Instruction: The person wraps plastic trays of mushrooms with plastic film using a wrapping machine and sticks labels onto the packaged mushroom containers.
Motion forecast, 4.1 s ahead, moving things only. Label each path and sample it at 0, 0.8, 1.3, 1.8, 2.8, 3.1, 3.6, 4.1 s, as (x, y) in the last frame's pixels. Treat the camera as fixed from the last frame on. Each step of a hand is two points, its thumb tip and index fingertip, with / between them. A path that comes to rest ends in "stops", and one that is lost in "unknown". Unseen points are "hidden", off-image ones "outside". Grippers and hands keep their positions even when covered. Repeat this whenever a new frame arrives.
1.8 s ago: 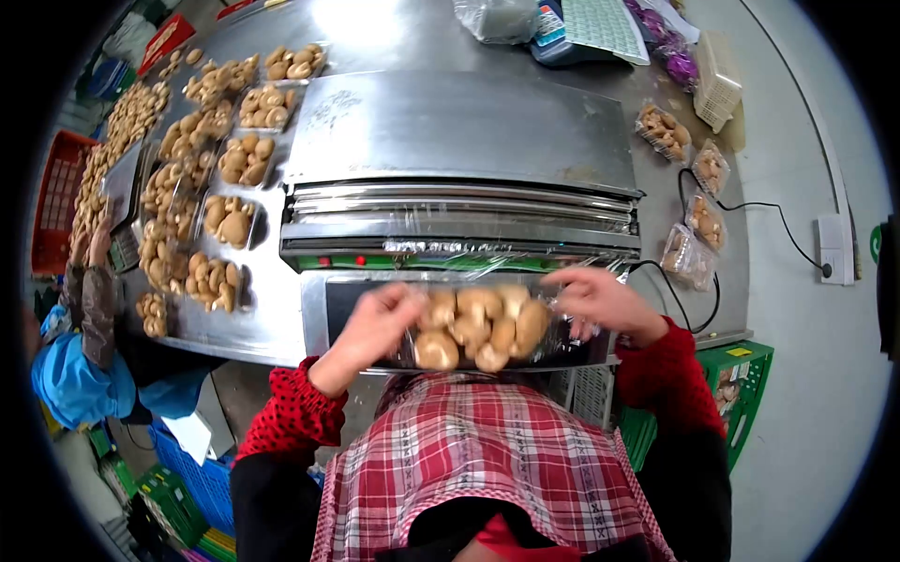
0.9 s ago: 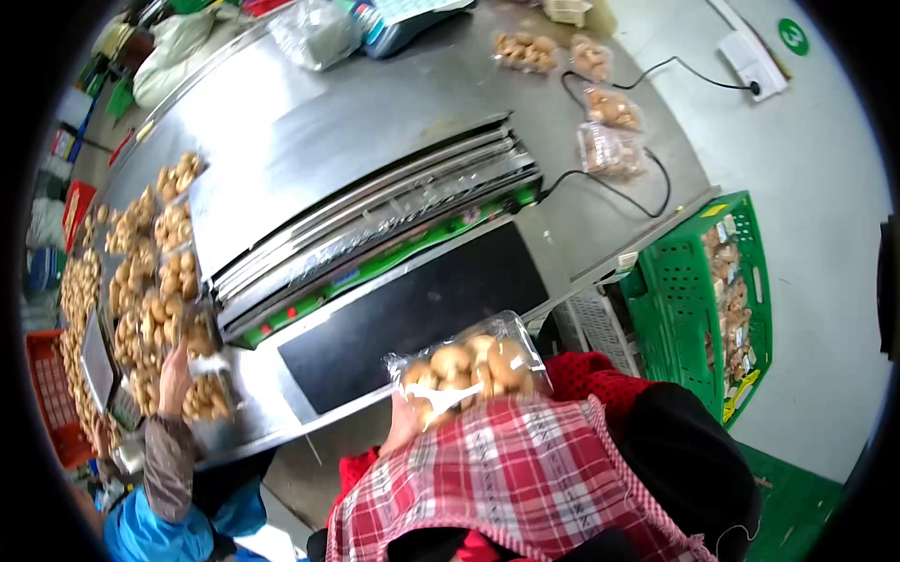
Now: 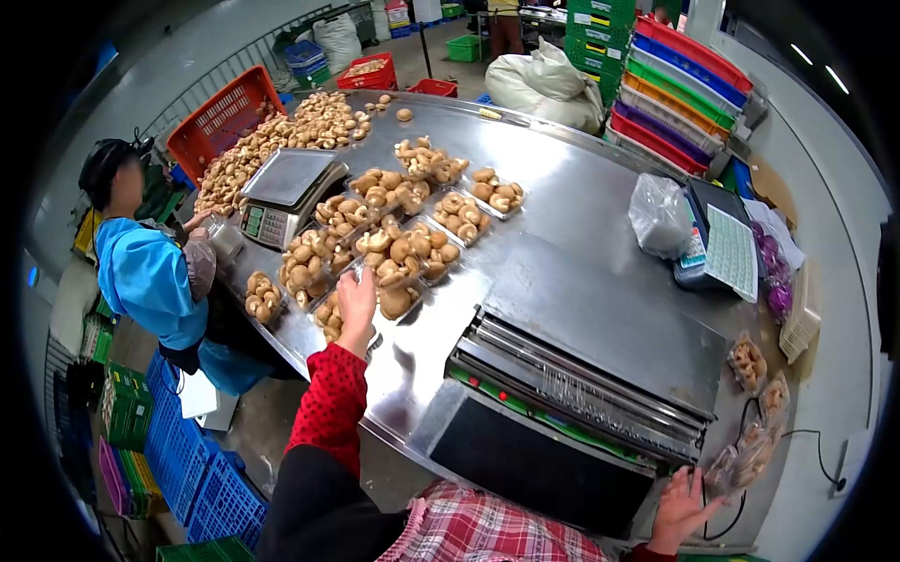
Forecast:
clear tray of mushrooms: (741, 461) (735, 410) stops
clear tray of mushrooms: (392, 253) (590, 311) (639, 337) (639, 337) (639, 337) (637, 340) (583, 491) (561, 466)
clear plastic wrapping film: (584, 393) (584, 393) (593, 410) (674, 374) (636, 301) (633, 317) (601, 442) (590, 397)
left hand: (368, 268)/(357, 275) (564, 271)/(563, 279) (544, 354)/(509, 356) (600, 207)/(590, 262) (627, 233)/(627, 235) (613, 297)/(613, 289) (555, 455)/(572, 439) (507, 453)/(503, 458)
right hand: (727, 490)/(706, 466) (676, 351)/(666, 348) (684, 439)/(693, 452) (798, 384)/(785, 385) (723, 281)/(724, 287) (693, 306)/(687, 299) (646, 493)/(640, 475) (643, 496)/(638, 497)

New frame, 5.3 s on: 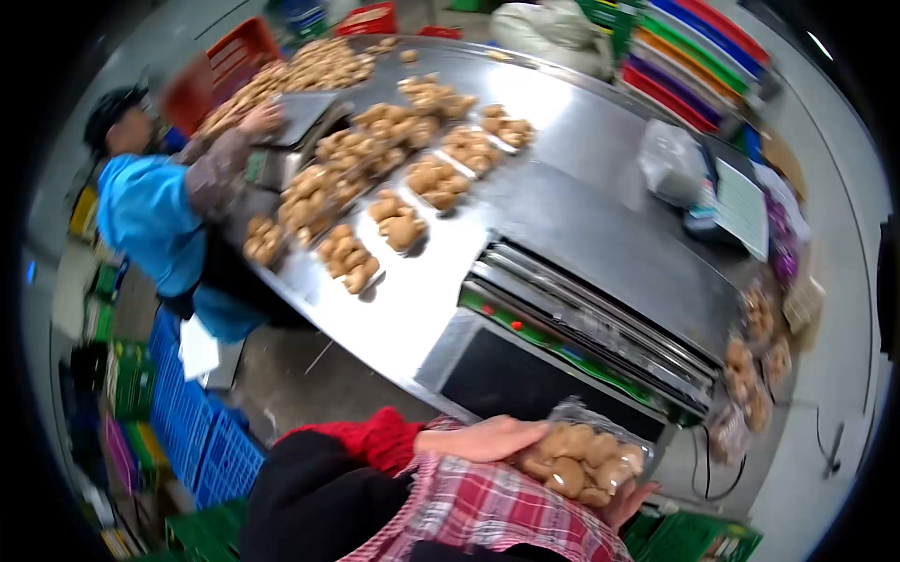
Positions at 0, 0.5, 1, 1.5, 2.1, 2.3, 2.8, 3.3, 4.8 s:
clear tray of mushrooms: (579, 461) (776, 305) stops
clear tray of mushrooms: (349, 259) (350, 260) (356, 256) (646, 264) (674, 281) (674, 281) (668, 286) (594, 415) (599, 462)
clear plastic wrapping film: (598, 330) (598, 330) (598, 330) (598, 330) (629, 352) (671, 378) (635, 322) (605, 329) (605, 329)
left hand: (543, 429)/(543, 440) (360, 299)/(345, 297) (324, 296)/(326, 291) (615, 215)/(618, 221) (592, 303)/(567, 307) (619, 336)/(606, 354) (652, 239)/(649, 243) (566, 379)/(562, 381) (584, 425)/(580, 442)
right hand: (646, 475)/(625, 451) (724, 399)/(696, 379) (720, 391)/(696, 379) (701, 282)/(686, 286) (704, 373)/(702, 388) (777, 402)/(758, 420) (710, 280)/(699, 274) (667, 422)/(658, 417) (658, 479)/(653, 454)

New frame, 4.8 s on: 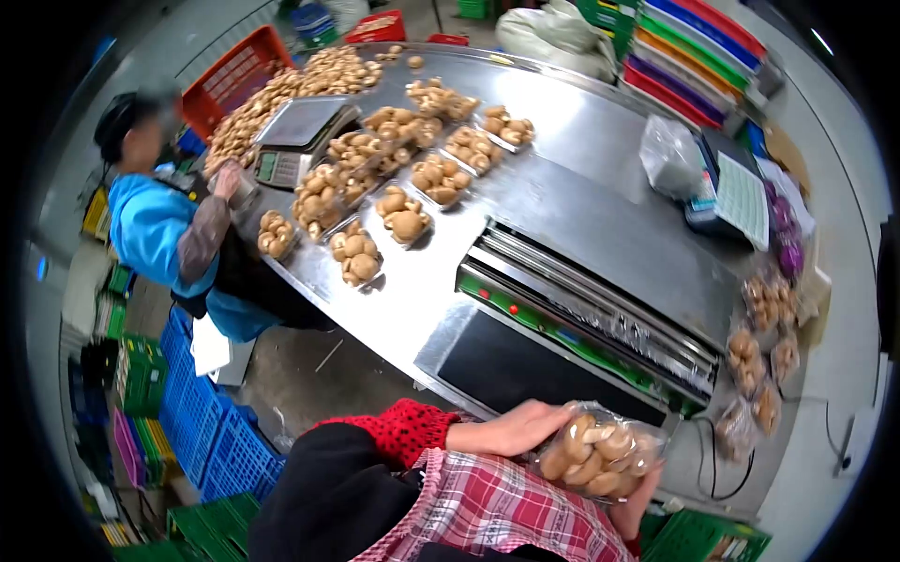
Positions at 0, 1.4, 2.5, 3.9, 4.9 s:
clear tray of mushrooms: (598, 454) (752, 377) stops
clear tray of mushrooms: (356, 254) (633, 243) (651, 269) (560, 440) (739, 402)
clear plastic wrapping film: (591, 306) (591, 306) (649, 249) (603, 328) (603, 328)
left hand: (571, 405)/(571, 426) (617, 190)/(617, 198) (653, 197)/(643, 200) (446, 371)/(442, 387) (455, 272)/(468, 283)
right hand: (654, 469)/(651, 444) (710, 301)/(704, 298) (710, 255)/(704, 257) (658, 467)/(648, 475) (743, 444)/(737, 421)

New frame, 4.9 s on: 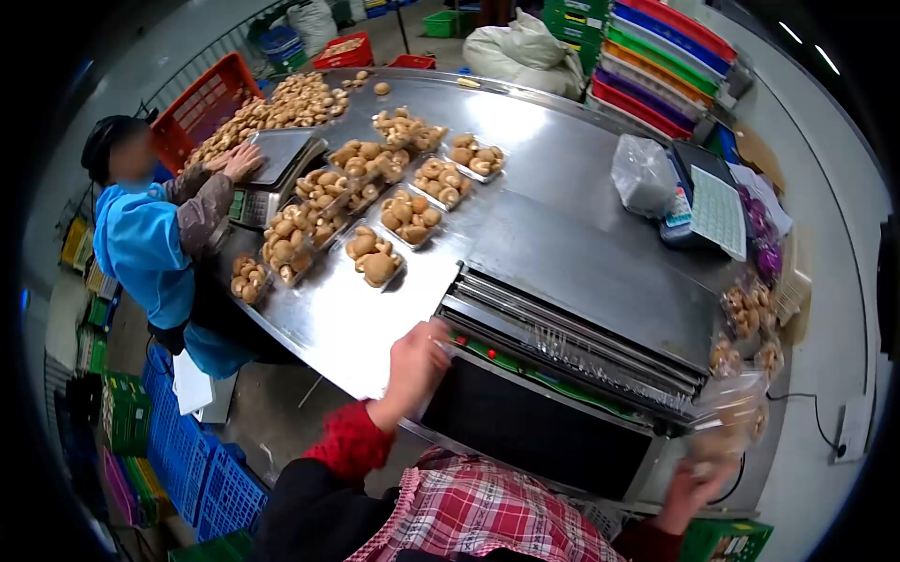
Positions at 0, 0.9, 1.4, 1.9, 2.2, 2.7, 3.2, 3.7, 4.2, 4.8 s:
clear tray of mushrooms: (724, 419) (789, 340) stops
clear tray of mushrooms: (373, 257) (487, 246) (632, 302) (632, 297) (632, 297) (638, 301) (568, 420) (553, 425) (511, 411) (511, 414)
clear plastic wrapping film: (584, 348) (584, 348) (584, 348) (608, 365) (683, 271) (606, 348) (575, 355) stops
left hand: (434, 326)/(447, 335) (435, 221)/(439, 230) (621, 246)/(624, 240) (552, 335)/(528, 338) (609, 185)/(621, 205) (620, 257)/(610, 272) (516, 372)/(505, 370) (485, 374)/(484, 392) (443, 359)/(445, 378) (433, 365)/(435, 385)
right hand: (729, 463)/(722, 441) (689, 335)/(681, 332) (691, 349)/(689, 340) (677, 391)/(679, 406) (780, 310)/(776, 325) (685, 300)/(673, 290) (651, 436)/(645, 426) (656, 449)/(651, 452) (606, 477)/(610, 463) (624, 425)/(618, 437)

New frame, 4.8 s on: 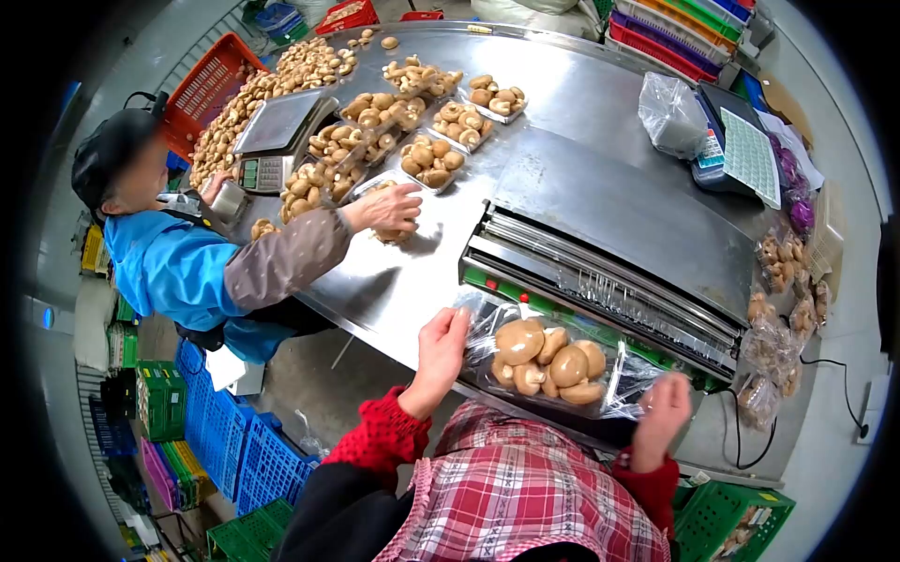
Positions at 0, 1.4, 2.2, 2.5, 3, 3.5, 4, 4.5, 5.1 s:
clear tray of mushrooms: (548, 362) (800, 377) hidden hidden hidden hidden hidden hidden hidden
clear tray of mushrooms: (390, 214) (390, 214) (491, 177) (661, 227) (667, 238) (667, 238) (658, 339) (611, 376) (574, 447)
clear plastic wrapping film: (612, 295) (612, 295) (612, 295) (612, 295) (638, 309) (665, 211) (658, 305) (614, 300) (614, 300)
left hand: (463, 311)/(466, 333) (397, 271)/(410, 279) (433, 191)/(446, 187) (634, 182)/(635, 189) (593, 275)/(560, 274) (646, 153)/(638, 164) (643, 304)/(631, 307) (531, 345)/(532, 344) (555, 448)/(555, 429)
right hand: (666, 376)/(660, 389) (780, 425)/(768, 404) (731, 273)/(717, 265) (720, 254)/(715, 245) (718, 338)/(719, 353) (730, 208)/(721, 211) (731, 336)/(714, 303) (693, 407)/(686, 401) (601, 452)/(598, 457)

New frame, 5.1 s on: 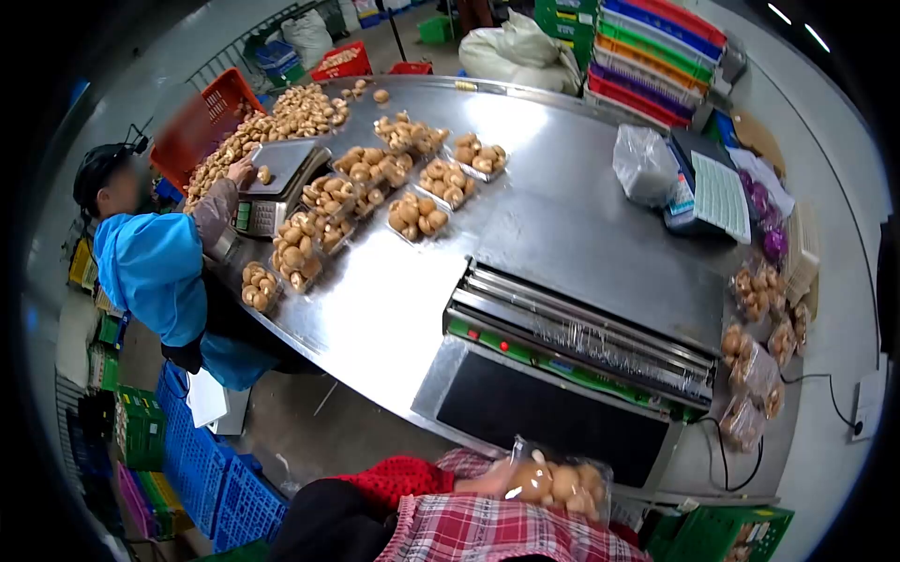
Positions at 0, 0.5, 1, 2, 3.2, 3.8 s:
clear tray of mushrooms: (557, 485) (600, 504) (755, 386) (792, 294) stops
clear tray of mushrooms: (297, 249) (297, 249) (297, 249) (487, 227) (661, 272) (626, 412)
clear plastic wrapping film: (591, 341) (591, 341) (591, 341) (591, 341) (657, 244) (624, 378)
left hand: (537, 484)/(536, 468) (563, 472)/(580, 481) (379, 285)/(400, 295) (437, 240)/(443, 249) (628, 176)/(630, 194) (593, 396)/(583, 388)
right hand: (583, 488)/(581, 493) (599, 477)/(595, 473) (743, 427)/(737, 399) (711, 318)/(696, 315) (728, 241)/(718, 242) (670, 412)/(658, 398)

